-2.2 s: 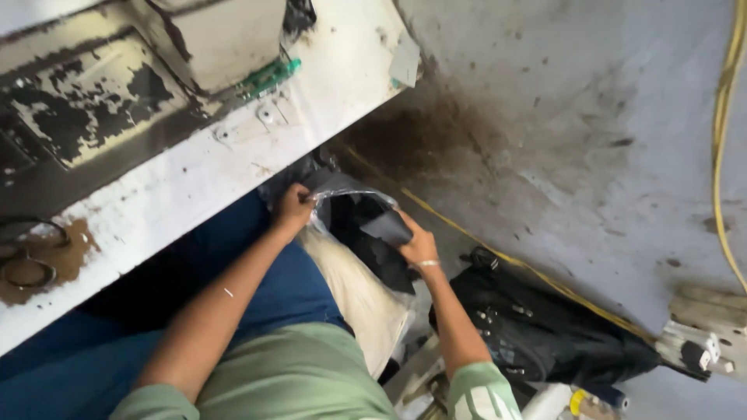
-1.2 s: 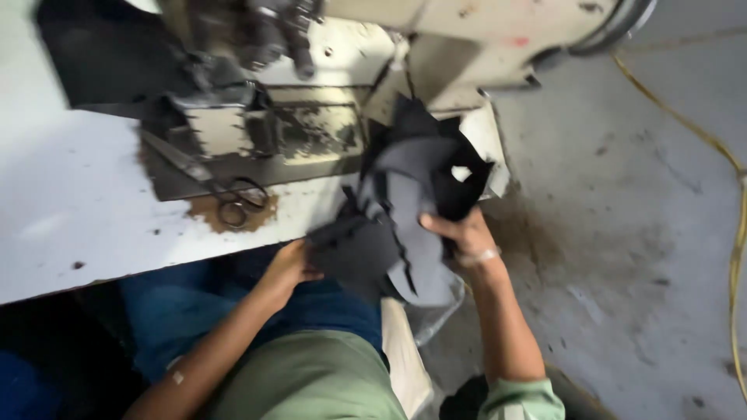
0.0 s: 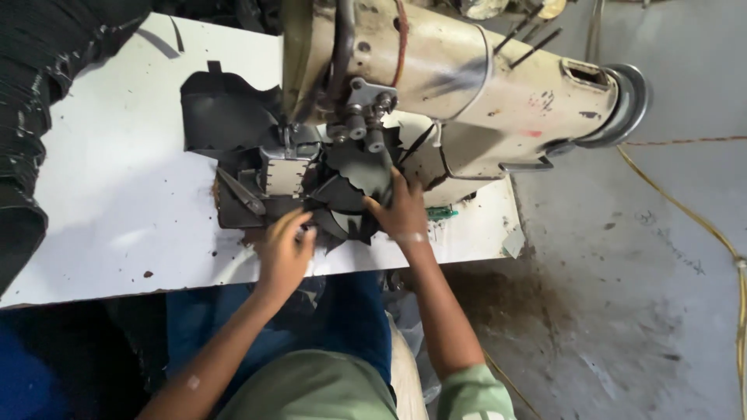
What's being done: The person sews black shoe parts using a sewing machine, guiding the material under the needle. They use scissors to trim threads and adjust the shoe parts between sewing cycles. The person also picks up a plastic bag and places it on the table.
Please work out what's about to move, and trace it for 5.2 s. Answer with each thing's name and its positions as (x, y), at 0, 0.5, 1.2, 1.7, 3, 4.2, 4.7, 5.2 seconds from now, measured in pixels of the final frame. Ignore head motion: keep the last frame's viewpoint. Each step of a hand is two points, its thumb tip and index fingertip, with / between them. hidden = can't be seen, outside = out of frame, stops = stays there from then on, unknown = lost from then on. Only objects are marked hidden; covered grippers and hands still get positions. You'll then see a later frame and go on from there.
bunch of dark grey cut shoe panels: (354, 187) (370, 183) (368, 198) (359, 192) (343, 196) stops
grey scalloped shoe panel: hidden (337, 228) (308, 284) (368, 225) hidden hidden hidden hidden
left hand: (310, 232)/(305, 213) (346, 255)/(332, 235) (282, 296)/(276, 288) (312, 281)/(318, 275) (246, 304)/(244, 290) (241, 278)/(243, 256) (246, 281)/(246, 259) (244, 281)/(221, 265)
right hand: (367, 201)/(394, 167) (370, 221)/(367, 211) (366, 258)/(375, 222) (378, 191)/(403, 171) (285, 307)/(287, 285) (287, 260)/(300, 247) (290, 267)/(287, 263) (314, 227)/(315, 228)

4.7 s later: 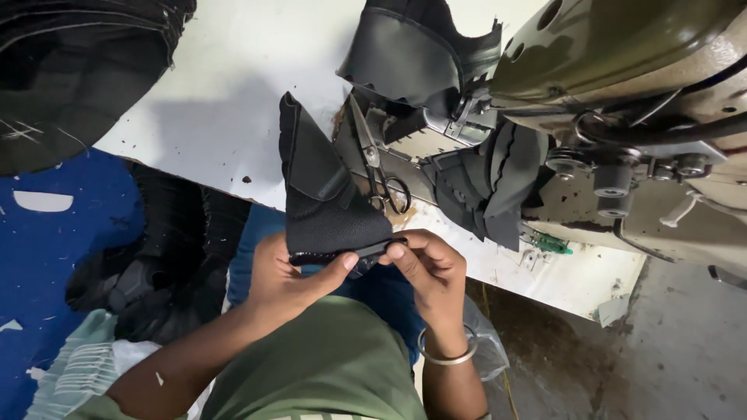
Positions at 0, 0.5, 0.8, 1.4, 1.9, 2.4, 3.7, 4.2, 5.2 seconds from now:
bunch of dark grey cut shoe panels: (490, 181) (490, 181) (471, 187) (486, 189) stops
black shoe upper with pull tab: (324, 192) (314, 190) (301, 183) (309, 182) (321, 174) (329, 171) (317, 167) (319, 170) (346, 169)
grey scalloped shoe panel: hidden hidden hidden (452, 225) (347, 272) (336, 263) (368, 234) (350, 238) (345, 233)
left hand: (352, 261)/(359, 234) (348, 255)/(329, 229) (332, 253)/(326, 223) (337, 243)/(332, 220) (344, 267)/(338, 243) (347, 271)/(339, 252) (374, 256)/(373, 247) (352, 269)/(354, 252) (359, 265)/(361, 242)
right hand: (396, 251)/(393, 243) (442, 218)/(439, 215) (503, 175)/(533, 179) (463, 242)/(469, 237) (381, 281)/(384, 263) (375, 275)/(414, 281) (401, 250)/(435, 265) (383, 273)/(391, 208) (376, 275)/(392, 215)

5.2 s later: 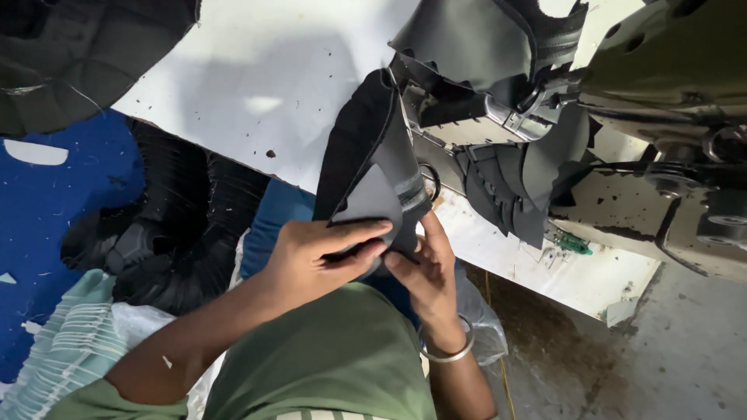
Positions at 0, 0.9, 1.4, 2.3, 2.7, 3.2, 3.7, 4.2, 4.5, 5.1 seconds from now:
black shoe upper with pull tab: (373, 146) (426, 242) (508, 196) (514, 173) (511, 173) (515, 166) (507, 164) (504, 160) (511, 163) (525, 163)
grey scalloped shoe panel: (368, 212) (377, 266) (461, 204) (466, 170) (469, 162) (476, 151) (460, 156) (467, 155) (467, 156) (490, 157)
left hand: (378, 248)/(385, 223) (374, 318)/(404, 243) (464, 235)/(504, 168) (475, 201)/(513, 145) (467, 190)/(510, 137) (465, 177)/(520, 133) (458, 184)/(494, 143) (463, 184)/(507, 134) (465, 184)/(505, 135) (479, 191)/(536, 135)
right hand: (391, 260)/(414, 200) (464, 273)/(466, 243) (547, 223)/(537, 197) (544, 198)/(544, 174) (537, 201)/(536, 168) (537, 198)/(536, 166) (540, 184)/(536, 160) (533, 180)/(525, 153) (540, 190)/(535, 154) (557, 186)/(553, 160)

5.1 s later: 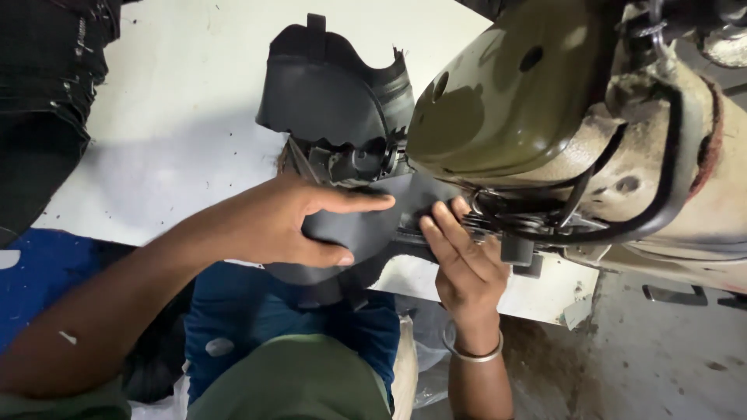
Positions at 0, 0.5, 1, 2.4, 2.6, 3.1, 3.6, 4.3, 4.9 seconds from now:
black shoe upper with pull tab: (397, 228) (392, 227) (392, 203) (384, 217) (385, 216) (384, 213) (382, 208) stops
grey scalloped shoe panel: (350, 231) (343, 228) (337, 206) (339, 213) (338, 209) (341, 211) (339, 207) (336, 215) (334, 208)
left hand: (347, 267)/(392, 202) (342, 259)/(379, 200) (343, 235)/(377, 177) (335, 243)/(373, 185) (335, 241)/(374, 181) (339, 239)/(375, 185) (342, 233)/(374, 182) (338, 244)/(370, 192) (336, 233)/(367, 182)
right hand: (449, 241)/(426, 219) (443, 240)/(415, 212) (452, 235)/(432, 193) (423, 234)/(396, 181) (422, 231)/(398, 179) (403, 226)/(397, 183) (401, 208)/(397, 168) (397, 266)/(405, 210) outside

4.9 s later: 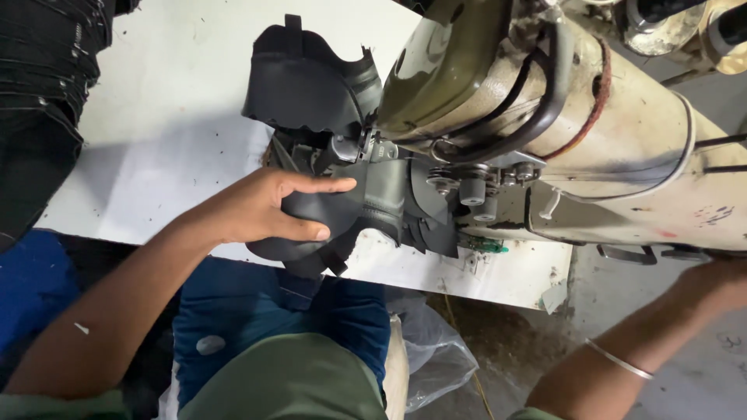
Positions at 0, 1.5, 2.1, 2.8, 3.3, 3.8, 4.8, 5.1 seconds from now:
black shoe upper with pull tab: (371, 208) (356, 214) (354, 216) (362, 205) (350, 186) (346, 166) (359, 192) (358, 190)
grey scalloped shoe panel: (321, 213) (313, 216) (314, 216) (324, 204) (321, 190) (327, 187) (348, 178) (345, 171)
left hand: (324, 238)/(352, 187) (313, 245)/(351, 192) (312, 243)/(351, 194) (321, 224)/(344, 193) (343, 200)/(332, 178) (351, 199)/(333, 159) (354, 195)/(360, 138) (354, 187)/(343, 126)
right hand: (730, 271)/(720, 275) (400, 240)/(371, 196) (395, 234)/(373, 194) (412, 219)/(410, 197) (398, 151)/(395, 123) (401, 162)/(413, 145) (374, 249)/(394, 262) (400, 224)/(418, 230)

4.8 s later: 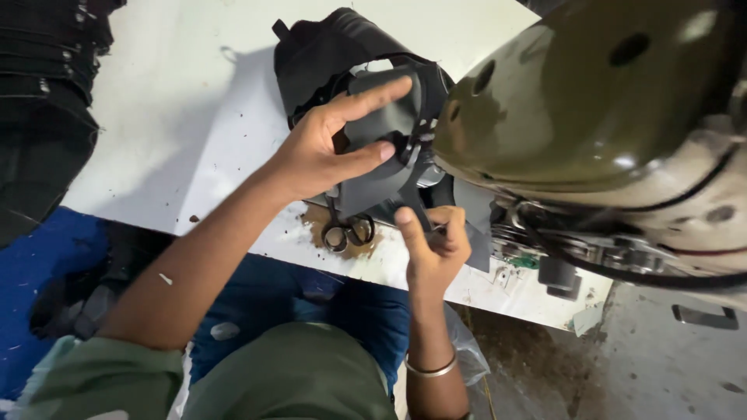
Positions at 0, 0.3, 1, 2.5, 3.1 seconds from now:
black shoe upper with stitched panel: (333, 52) (333, 52) (333, 52) outside outside
black shoe upper with pull tab: (403, 152) (400, 149) (363, 77) (310, 93) (310, 93)
grey scalloped shoe panel: (379, 131) (376, 123) (349, 93) (284, 118) (284, 118)
black-handled scissors: (341, 222) (341, 222) (341, 222) (332, 254) (297, 175)
left hand: (389, 153)/(404, 85) (390, 143)/(386, 67) (378, 135)/(319, 48) (155, 225)/(54, 182) (103, 141)/(27, 137)
right hand: (401, 214)/(420, 229) (433, 190)/(451, 197) (456, 151)/(479, 126) (340, 247)/(350, 245) (327, 223)/(344, 207)

